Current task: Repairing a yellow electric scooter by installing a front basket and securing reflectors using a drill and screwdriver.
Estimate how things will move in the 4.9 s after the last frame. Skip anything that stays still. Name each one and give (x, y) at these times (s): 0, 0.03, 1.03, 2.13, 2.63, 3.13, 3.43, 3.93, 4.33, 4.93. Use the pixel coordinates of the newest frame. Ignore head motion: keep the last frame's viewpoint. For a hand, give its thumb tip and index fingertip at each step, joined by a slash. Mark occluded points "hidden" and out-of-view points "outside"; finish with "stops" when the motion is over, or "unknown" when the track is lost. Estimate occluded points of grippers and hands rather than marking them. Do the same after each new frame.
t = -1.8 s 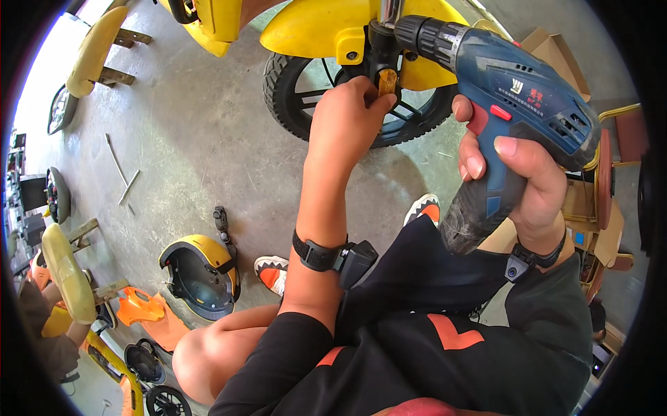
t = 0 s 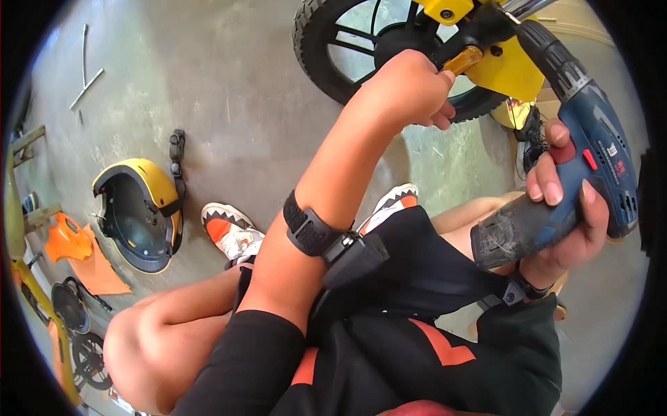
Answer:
left hand: (449, 80)/(440, 90) (450, 80)/(442, 92) (461, 75)/(472, 79) (450, 72)/(466, 76) (441, 60)/(466, 79) (444, 55)/(464, 94) (450, 67)/(417, 97) (463, 59)/(441, 45) (462, 57)/(446, 41) (468, 75)/(446, 46)

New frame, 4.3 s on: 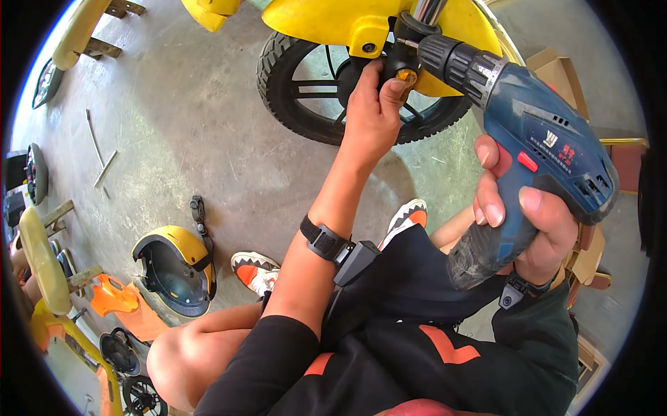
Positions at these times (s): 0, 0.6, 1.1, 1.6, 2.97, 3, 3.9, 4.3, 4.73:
left hand: (402, 78)/(388, 64) (414, 94)/(392, 68) (413, 90)/(394, 72) (413, 81)/(397, 69) (406, 111)/(383, 72) (406, 111)/(383, 73) (421, 93)/(398, 71) (410, 89)/(393, 66) (404, 81)/(397, 66)
right hand: (536, 196)/(501, 115) (536, 193)/(503, 110) (537, 198)/(501, 120) (537, 199)/(503, 122) (536, 203)/(507, 129) (536, 202)/(507, 129) (537, 198)/(504, 125) stops

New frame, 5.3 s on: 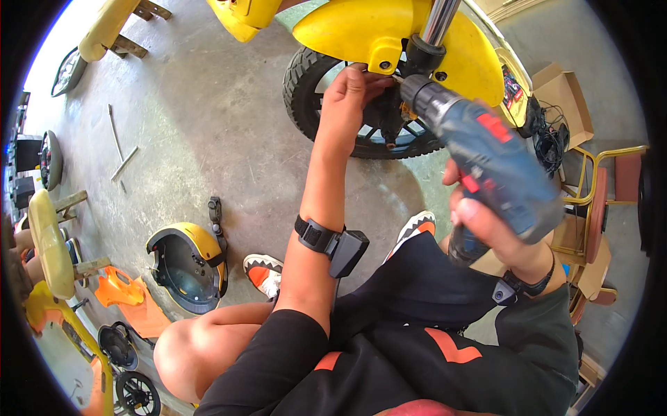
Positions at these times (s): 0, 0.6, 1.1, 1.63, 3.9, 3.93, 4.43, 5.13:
blue cordless drill: (490, 161) (419, 172) (410, 173) (406, 170) (548, 159) (556, 144) (589, 263) (611, 329)
left hand: (354, 65)/(379, 64) (334, 56)/(371, 49) (336, 54)/(373, 48) (339, 56)/(374, 47) (324, 119)/(316, 125) (320, 132)/(310, 138) unknown
right hand: (473, 202)/(465, 133) (423, 198)/(434, 112) (415, 206)/(426, 117) (411, 203)/(422, 115) (572, 207)/(530, 178) (582, 197)/(546, 180) (595, 251)/(588, 257) (611, 332)/(604, 338)

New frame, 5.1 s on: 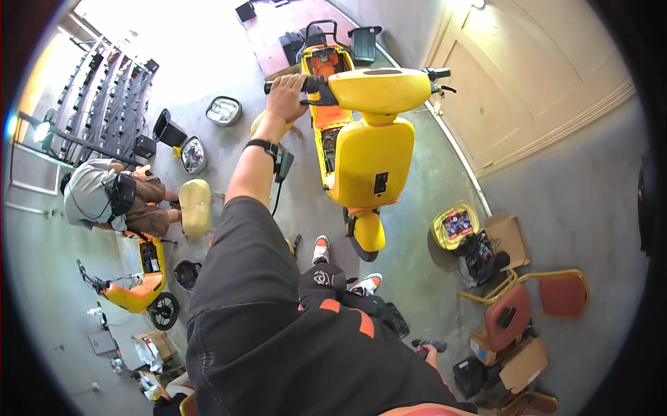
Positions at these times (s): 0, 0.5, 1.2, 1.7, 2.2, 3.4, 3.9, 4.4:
blue cordless drill: (428, 346) hidden hidden (398, 349) (446, 296) (403, 236) (347, 256) (369, 233)
left hand: (305, 102)/(305, 74) (318, 78)/(325, 58) (321, 76)/(321, 53) (251, 256)/(249, 254) (263, 288)/(261, 288) (349, 360)/(351, 357) (367, 366)/(369, 363) (410, 355)/(404, 351)
right hand: (427, 346)/(422, 348) (380, 375)/(381, 377) (349, 374)/(352, 374) (390, 355)/(387, 355) (442, 303)/(442, 303) (416, 236)/(403, 222) (361, 250)/(340, 240) (385, 230)/(368, 221)

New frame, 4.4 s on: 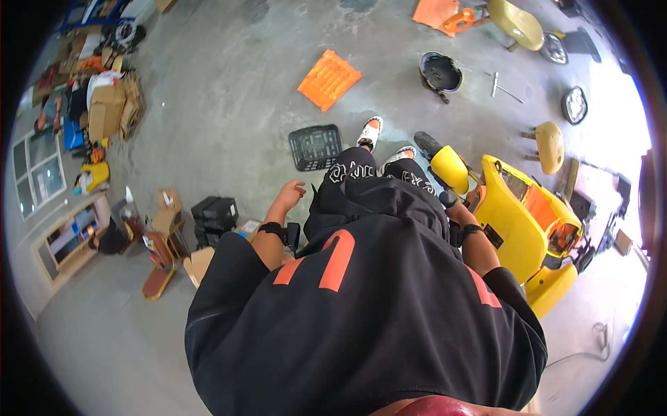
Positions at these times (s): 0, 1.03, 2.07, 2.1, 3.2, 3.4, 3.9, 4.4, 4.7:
blue cordless drill: (448, 199) (424, 122) (405, 93) (403, 94) stops
black plastic basket: (315, 148) (315, 148) (325, 147) (322, 147) (312, 126) (322, 129) (325, 77) (328, 63) (335, 60)
left hand: (297, 191)/(303, 184) (313, 158)/(314, 158) (325, 142)/(324, 140) (323, 143)/(323, 141) (309, 138)/(307, 137) (313, 135)/(311, 133) (324, 89)/(321, 88) (322, 72)/(320, 71) (326, 66)/(324, 65)
right hand: (442, 213)/(454, 198) (429, 131)/(434, 112) (407, 106)/(407, 88) (405, 107)/(406, 89) (437, 90)/(439, 92) (439, 87)/(442, 89) (436, 89)/(440, 92) (434, 82)/(436, 83) (434, 85)/(435, 85)

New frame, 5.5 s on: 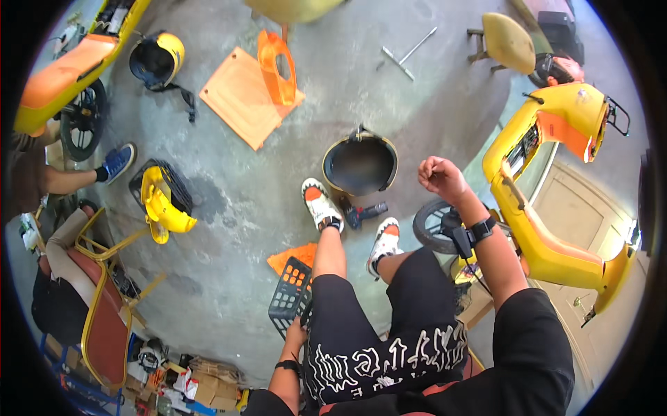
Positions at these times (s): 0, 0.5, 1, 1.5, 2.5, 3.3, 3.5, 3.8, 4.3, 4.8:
black plastic basket: (292, 296) (279, 293) (338, 325) (281, 289) (384, 392) (524, 365) (534, 344) (542, 316) (538, 299) (530, 288)
metal T-handle wrench: (412, 52) (412, 52) (412, 52) (449, 67) (559, 353) (506, 368) (507, 373) (514, 390) (555, 373) (575, 348)
left hand: (304, 327)/(302, 320) (300, 329)/(295, 323) (352, 364)/(348, 361) (302, 327)/(299, 324) (386, 400)/(352, 395) (497, 385)/(501, 382) (506, 363)/(508, 361) (514, 337)/(516, 334) (509, 329)/(510, 322) (503, 324)/(498, 316)
right hand: (434, 164)/(432, 173) (424, 89)/(429, 90) (406, 76)/(408, 74) (457, 64)/(465, 75) (568, 359)/(551, 361) (498, 367)/(495, 364) (499, 371)/(492, 371) (512, 385)/(504, 385) (553, 372)/(546, 373) (569, 354)/(566, 351)

